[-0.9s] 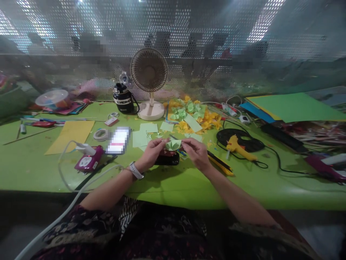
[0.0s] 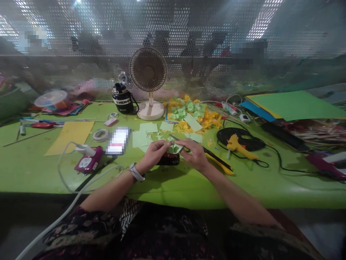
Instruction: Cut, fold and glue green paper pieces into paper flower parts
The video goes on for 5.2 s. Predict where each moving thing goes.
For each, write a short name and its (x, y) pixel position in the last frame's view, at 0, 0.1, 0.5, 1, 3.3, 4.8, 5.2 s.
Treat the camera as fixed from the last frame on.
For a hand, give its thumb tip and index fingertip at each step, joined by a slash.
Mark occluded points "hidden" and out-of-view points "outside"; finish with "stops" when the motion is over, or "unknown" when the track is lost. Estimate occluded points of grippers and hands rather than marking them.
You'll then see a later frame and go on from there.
left hand: (174, 143)/(174, 149) (170, 140)/(173, 146) (170, 142)/(173, 137) (170, 147)/(177, 141) unknown
right hand: (179, 149)/(173, 144) (179, 146)/(174, 144) (181, 141)/(179, 141) (179, 146)/(175, 143) (176, 149)/(171, 137) (176, 146)/(177, 150) (178, 146)/(178, 142)

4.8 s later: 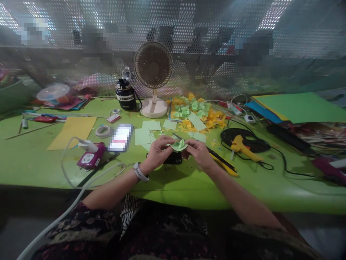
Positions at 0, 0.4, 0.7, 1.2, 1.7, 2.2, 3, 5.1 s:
green folded paper flower: (179, 145) (176, 144) (178, 146) (179, 144) (177, 143) (178, 140) (190, 135) (184, 134)
thin green paper strip: hidden hidden hidden hidden hidden hidden (162, 133) (176, 137)
left hand: (176, 146)/(180, 142) (175, 144)/(177, 141) (178, 146)/(178, 142) (177, 146)/(177, 142) (174, 144)/(172, 147) (174, 141)/(170, 145) (163, 129)/(162, 132) (180, 132)/(174, 131)
right hand: (180, 145)/(180, 149) (182, 145)/(182, 141) (183, 147)/(181, 143) (182, 145)/(181, 142) (179, 144)/(181, 145) (181, 142)/(184, 143) (190, 134)/(189, 136) unknown

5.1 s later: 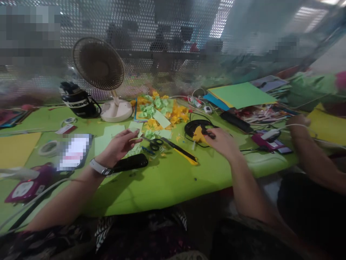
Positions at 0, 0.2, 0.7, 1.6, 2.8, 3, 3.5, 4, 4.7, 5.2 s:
black-handled scissors: (153, 143) (153, 143) (153, 142) (150, 139) (146, 148) stops
thin green paper strip: (136, 139) (131, 135) (130, 143) (132, 139) (132, 140) (132, 140) (133, 141) (134, 141) (128, 138) (128, 138)
left hand: (139, 134)/(133, 134) (132, 130)/(125, 131) (132, 137)/(129, 137) (132, 136)/(128, 137) (131, 136)/(129, 139) (132, 136)/(130, 139) (133, 137)/(130, 139) (133, 137)/(130, 140) (127, 133)/(128, 137) (127, 133)/(129, 139)

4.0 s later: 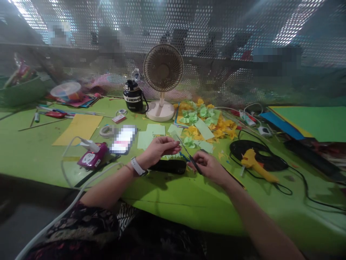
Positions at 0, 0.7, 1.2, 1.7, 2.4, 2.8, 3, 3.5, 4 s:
left hand: (180, 142)/(175, 143) (176, 136)/(173, 140) (177, 138)/(174, 142) (179, 138)/(175, 143) (179, 139)/(175, 145) (180, 140)/(175, 146) stops

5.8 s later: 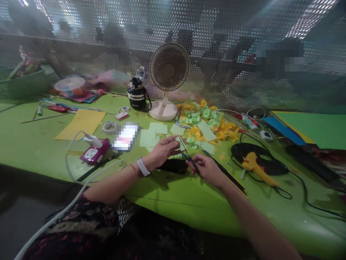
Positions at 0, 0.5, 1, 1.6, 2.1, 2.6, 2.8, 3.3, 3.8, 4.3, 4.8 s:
green folded paper flower: (191, 142) (191, 142) (191, 142) (191, 142) (191, 142) (191, 141) (192, 138) (186, 147) (179, 143) (180, 146) (181, 149)
black-handled scissors: (189, 157) (200, 151) (200, 154) (199, 158) (197, 161) stops
thin green paper strip: (181, 144) (173, 140) (168, 141) (167, 142) (167, 138) (168, 139) (172, 140) hidden hidden hidden (188, 149)
left hand: (181, 141)/(183, 137) (174, 138)/(175, 134) (169, 143)/(170, 143) (168, 143)/(168, 142) (167, 140)/(168, 138) (170, 140)/(170, 139) (175, 142)/(177, 138) (183, 151)/(182, 149) (178, 142)/(173, 143) (178, 141)/(174, 142) (179, 142)/(177, 142)
right hand: (184, 163)/(192, 166) (192, 155)/(198, 159) (199, 159)/(203, 161) (197, 160)/(201, 161) (199, 150)/(200, 152) (198, 144)/(197, 146) (196, 144)/(197, 146) (190, 151)/(192, 152) (186, 161)/(186, 161) (187, 156)/(188, 157) (191, 156)/(192, 157)

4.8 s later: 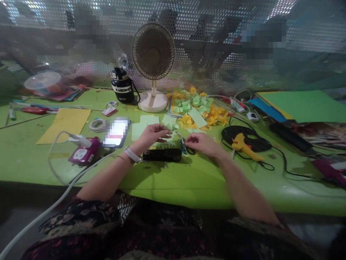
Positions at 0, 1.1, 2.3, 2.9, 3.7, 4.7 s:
thin green paper strip: (181, 138) (178, 132) (170, 132) (175, 133) (175, 134) (176, 135)
thin blue pen-like tool: (184, 150) (184, 150) (183, 141) (183, 136) (181, 136) (181, 137)
left hand: (171, 131)/(169, 132) (176, 131)/(177, 139) (170, 129)/(169, 131) (174, 132)/(173, 134) stops
right hand: (184, 144)/(185, 145) (182, 138)/(181, 139) (185, 145)/(187, 145) (186, 134)/(193, 142) (182, 133)/(191, 143) (180, 137)/(190, 148)

